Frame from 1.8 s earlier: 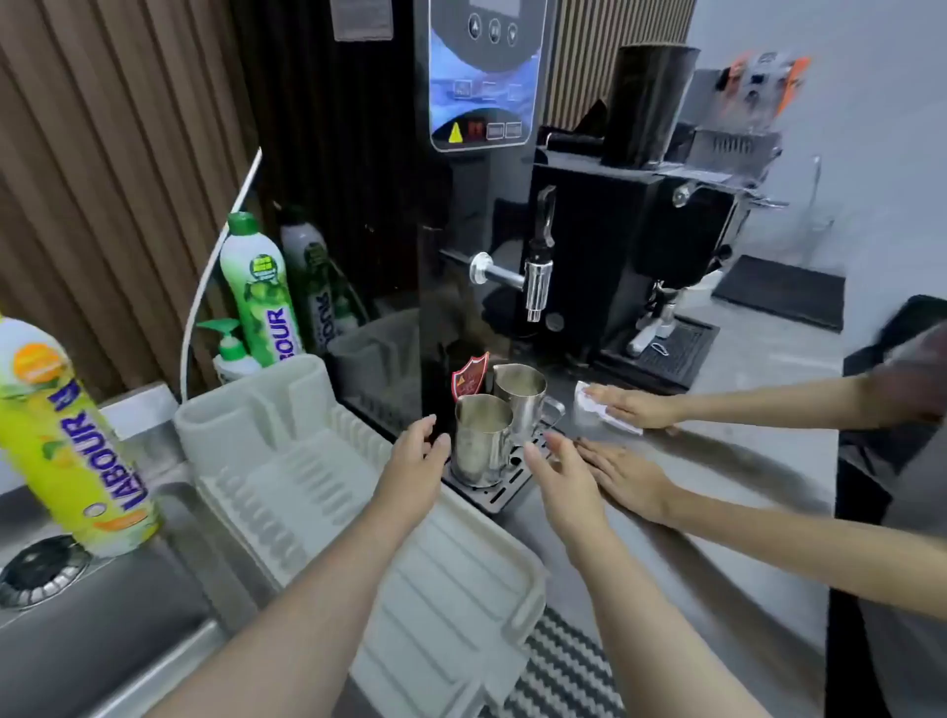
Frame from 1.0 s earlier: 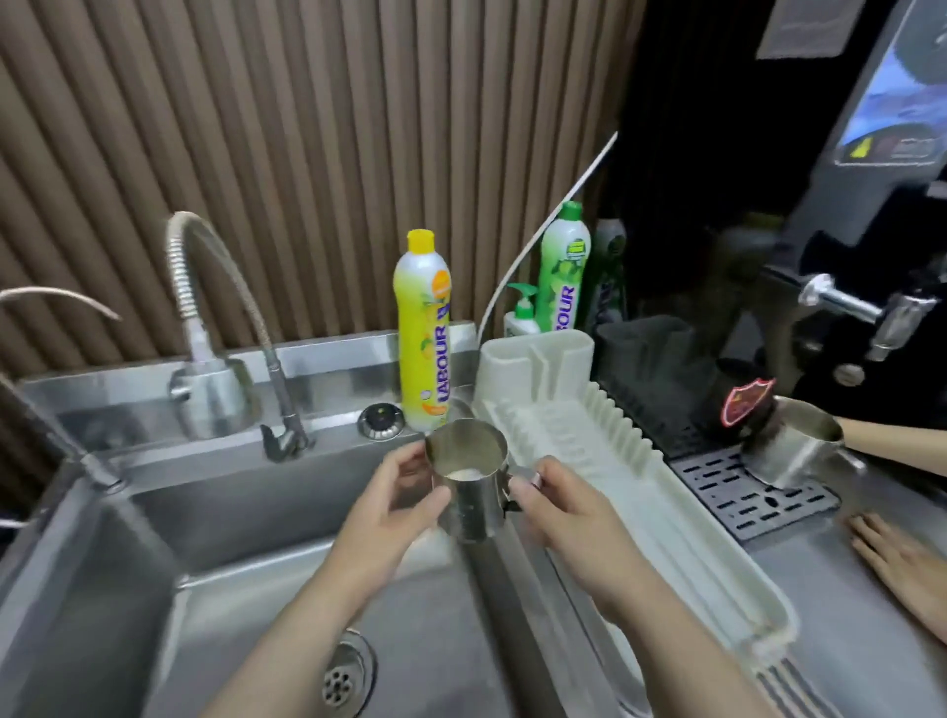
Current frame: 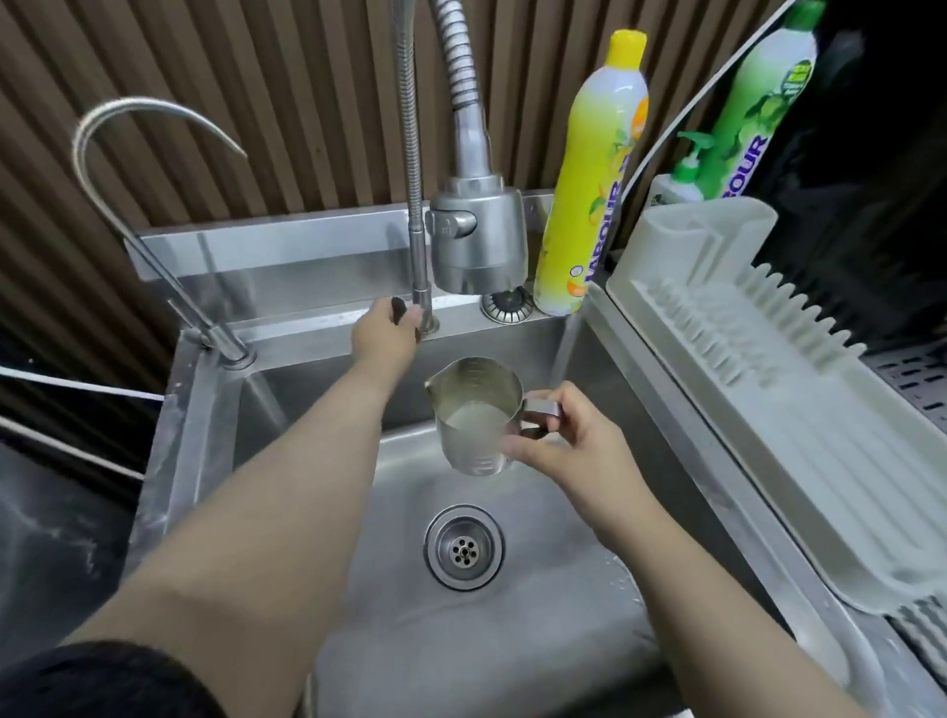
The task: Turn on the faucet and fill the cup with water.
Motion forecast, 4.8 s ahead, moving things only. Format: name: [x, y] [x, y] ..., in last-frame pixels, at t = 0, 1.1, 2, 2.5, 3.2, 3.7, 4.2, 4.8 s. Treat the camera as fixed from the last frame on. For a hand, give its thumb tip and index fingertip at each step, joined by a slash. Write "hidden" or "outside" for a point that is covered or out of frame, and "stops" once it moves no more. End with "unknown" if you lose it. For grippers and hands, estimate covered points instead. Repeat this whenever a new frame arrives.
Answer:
stainless steel cup with handle: [478, 415] [477, 363] [479, 344] [482, 351] [486, 348] [484, 349] [480, 347] [486, 341]
metal faucet lever: [398, 309] [390, 327] stops
left hand: [410, 303]/[408, 320] [456, 415]/[438, 330] [469, 397]/[435, 309] [471, 402]/[436, 314] [475, 395]/[449, 309] [474, 398]/[443, 314] [479, 397]/[441, 313] [466, 392]/[444, 309]
right hand: [490, 446]/[540, 436] [501, 398]/[527, 356] [508, 372]/[533, 315] [511, 379]/[526, 320] [511, 376]/[535, 328] [511, 376]/[535, 331] [509, 376]/[525, 317] [513, 370]/[533, 312]

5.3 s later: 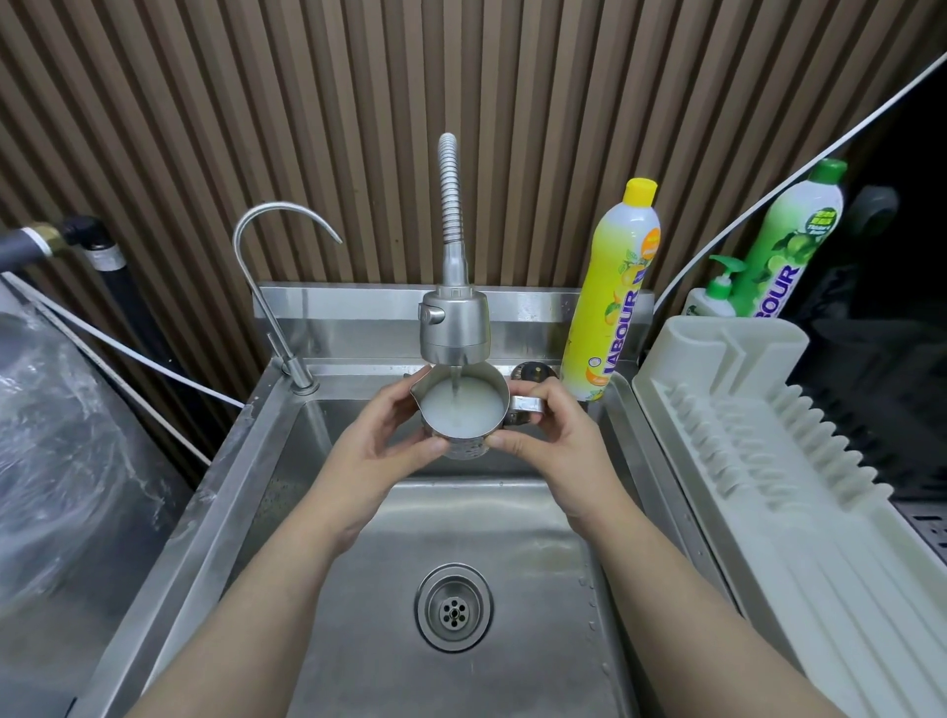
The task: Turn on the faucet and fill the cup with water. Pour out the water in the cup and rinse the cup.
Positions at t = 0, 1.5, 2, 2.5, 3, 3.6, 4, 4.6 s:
stainless steel cup with handle: [463, 409] [459, 409] [457, 433] [458, 442] [455, 424] [459, 619] [466, 655] [462, 491]
left hand: [447, 448]/[436, 377] [444, 451]/[433, 378] [443, 462]/[438, 397] [445, 465]/[440, 408] [443, 448]/[434, 386] [449, 613]/[447, 594] [455, 605]/[440, 652] [443, 456]/[448, 452]
right hand: [483, 436]/[500, 389] [481, 439]/[498, 395] [477, 457]/[513, 441] [477, 461]/[519, 451] [477, 444]/[520, 435] [479, 605]/[507, 602] [475, 600]/[498, 638] [483, 454]/[509, 463]

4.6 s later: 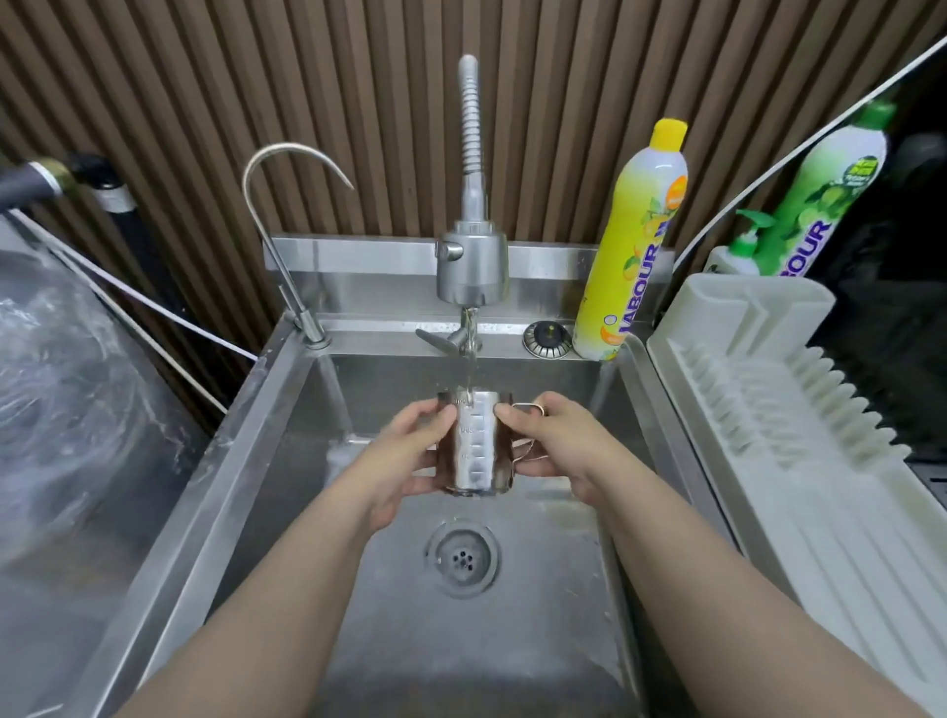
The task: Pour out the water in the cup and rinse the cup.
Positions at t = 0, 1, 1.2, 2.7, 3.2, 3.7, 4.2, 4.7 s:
stainless steel cup with handle: [475, 441] [493, 457] [482, 403] [482, 460] [452, 406] [497, 429] [439, 437] [468, 384]
left hand: [457, 407]/[462, 403] [462, 448]/[459, 439] [470, 432]/[458, 386] [456, 434]/[444, 446] [457, 418]/[445, 359] [484, 456]/[458, 426] [449, 396]/[409, 390] [471, 404]/[445, 342]
right hand: [496, 405]/[522, 416] [495, 424]/[536, 410] [505, 422]/[531, 415] [480, 408]/[519, 414] [479, 431]/[522, 431] [491, 421]/[522, 409] [470, 399]/[505, 406] [494, 401]/[532, 397]

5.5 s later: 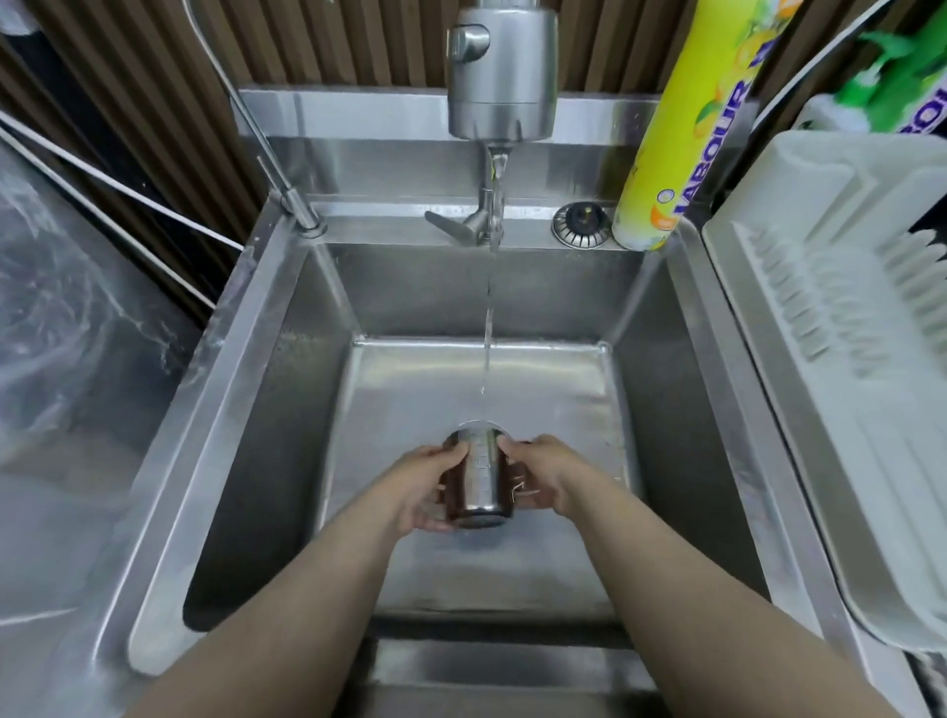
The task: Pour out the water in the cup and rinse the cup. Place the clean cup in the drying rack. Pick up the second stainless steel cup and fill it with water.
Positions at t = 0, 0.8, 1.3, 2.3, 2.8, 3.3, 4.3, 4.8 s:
stainless steel cup with handle: [479, 474] [804, 288] [923, 252] [892, 268] stops
stainless steel cup with handle: hidden outside outside outside outside [480, 353] [487, 229] [497, 210]
left hand: [475, 443]/[469, 456] [816, 264]/[806, 270] [933, 213]/[919, 209] outside [934, 432]/[946, 346] [487, 376]/[453, 330] [485, 265]/[448, 180] [480, 238]/[449, 151]
right hand: [493, 441]/[502, 460] [849, 328]/[896, 260] outside outside outside [500, 376]/[550, 371] [513, 259]/[541, 213] [520, 242]/[567, 202]

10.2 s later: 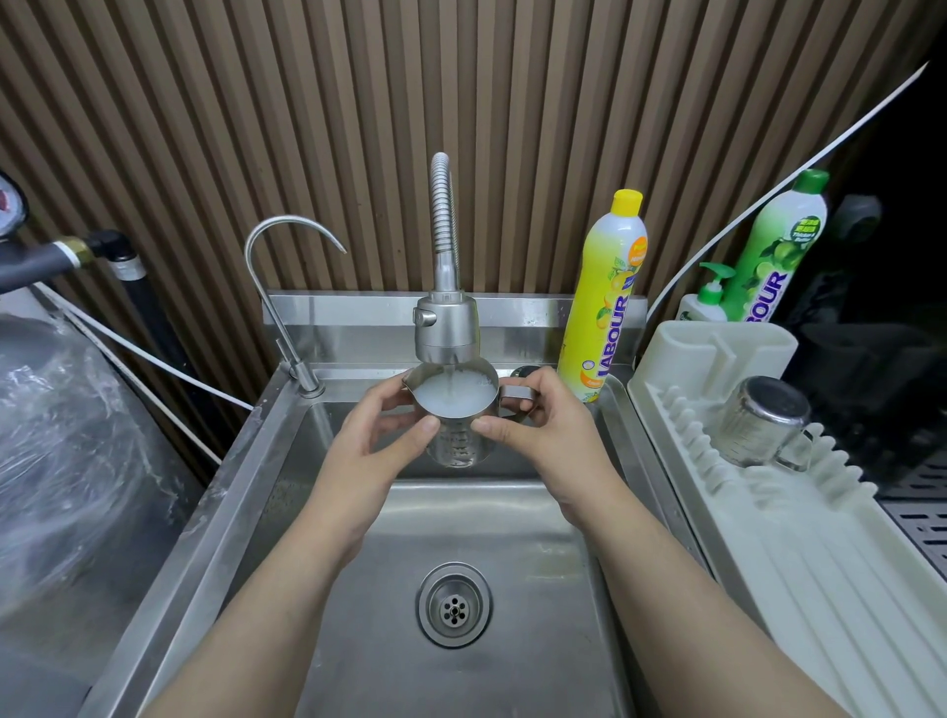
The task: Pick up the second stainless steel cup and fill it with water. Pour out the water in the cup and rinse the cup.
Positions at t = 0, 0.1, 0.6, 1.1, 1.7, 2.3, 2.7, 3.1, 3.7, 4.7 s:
stainless steel cup with handle: [456, 410] [455, 409] [454, 410] [451, 423] [457, 624] [454, 569] [448, 471] [409, 438] [457, 428] [431, 430]
left hand: [439, 424]/[429, 374] [440, 421]/[429, 373] [438, 423]/[428, 374] [431, 435]/[421, 390] [445, 595]/[438, 603] [436, 534]/[441, 545] [424, 445]/[431, 429] [418, 426]/[403, 384] [448, 455]/[434, 405] [441, 439]/[421, 380]
right hand: [470, 424]/[507, 404] [471, 422]/[508, 402] [470, 423]/[506, 404] [468, 438]/[507, 422] [472, 593]/[495, 598] [467, 528]/[484, 549] [470, 434]/[510, 445] [442, 446]/[471, 456] [479, 450]/[512, 441] [456, 453]/[485, 459]

